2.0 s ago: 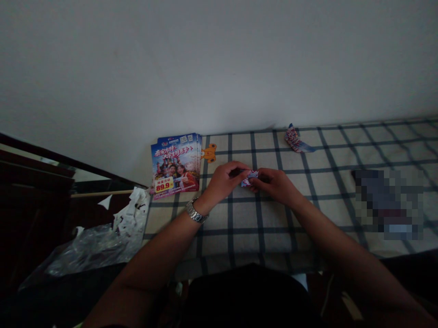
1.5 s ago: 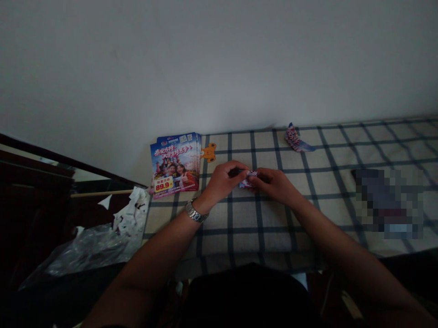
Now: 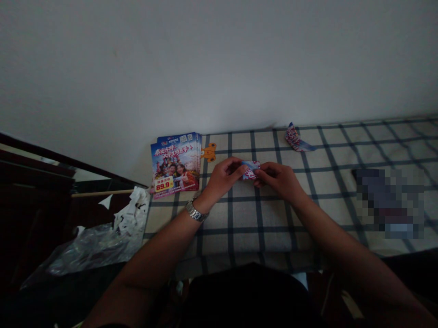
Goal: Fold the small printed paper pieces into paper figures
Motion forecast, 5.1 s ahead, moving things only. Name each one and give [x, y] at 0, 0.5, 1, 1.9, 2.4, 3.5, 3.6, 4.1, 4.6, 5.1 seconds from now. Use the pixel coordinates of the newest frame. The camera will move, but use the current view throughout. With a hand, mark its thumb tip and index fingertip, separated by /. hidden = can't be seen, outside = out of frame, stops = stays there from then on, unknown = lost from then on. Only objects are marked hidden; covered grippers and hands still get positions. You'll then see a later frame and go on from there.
folded blue and pink printed paper: [250, 170] [251, 169] [254, 169] [253, 169] [253, 173] [251, 180] [250, 179] [250, 175] stops
left hand: [250, 168]/[246, 167] [249, 169]/[246, 172] [250, 169]/[248, 171] [250, 172]/[248, 177] [251, 177]/[248, 181] [249, 173]/[248, 174] stops

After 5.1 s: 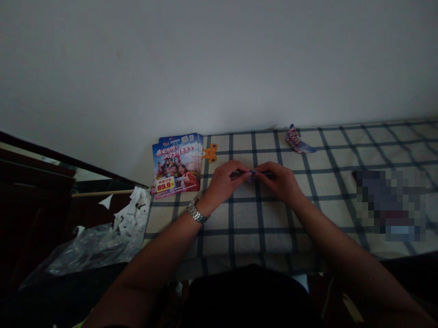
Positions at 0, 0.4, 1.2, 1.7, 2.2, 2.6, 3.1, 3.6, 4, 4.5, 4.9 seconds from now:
left hand: [251, 174]/[249, 174] [248, 170]/[245, 168] [238, 164]/[239, 162] [247, 174]/[247, 167] [246, 173]/[243, 169] [248, 178]/[244, 171] [246, 175]/[240, 172] [247, 177]/[247, 171] [247, 177]/[248, 173] [247, 174]/[248, 163] [246, 174]/[247, 169]
right hand: [256, 175]/[256, 175] [259, 171]/[259, 169] [265, 164]/[267, 163] [264, 166]/[266, 164] [261, 175]/[258, 167] [259, 177]/[258, 169] [260, 175]/[263, 170] [260, 176]/[263, 172] [258, 178]/[258, 172] [259, 174]/[261, 168] [258, 174]/[266, 166]

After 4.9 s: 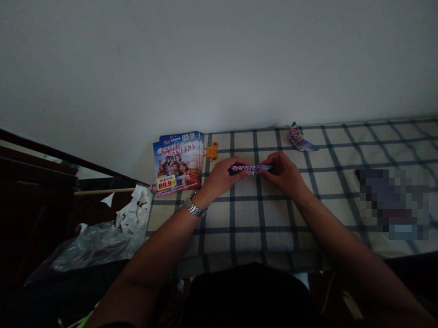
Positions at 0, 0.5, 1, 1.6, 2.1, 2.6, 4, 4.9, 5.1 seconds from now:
right hand: [259, 172]/[267, 165] [257, 174]/[257, 172] [256, 174]/[256, 172] [260, 168]/[261, 167] [264, 166]/[262, 166] [259, 176]/[258, 161] [260, 175]/[257, 173] [261, 172]/[260, 172] [261, 173]/[260, 172]

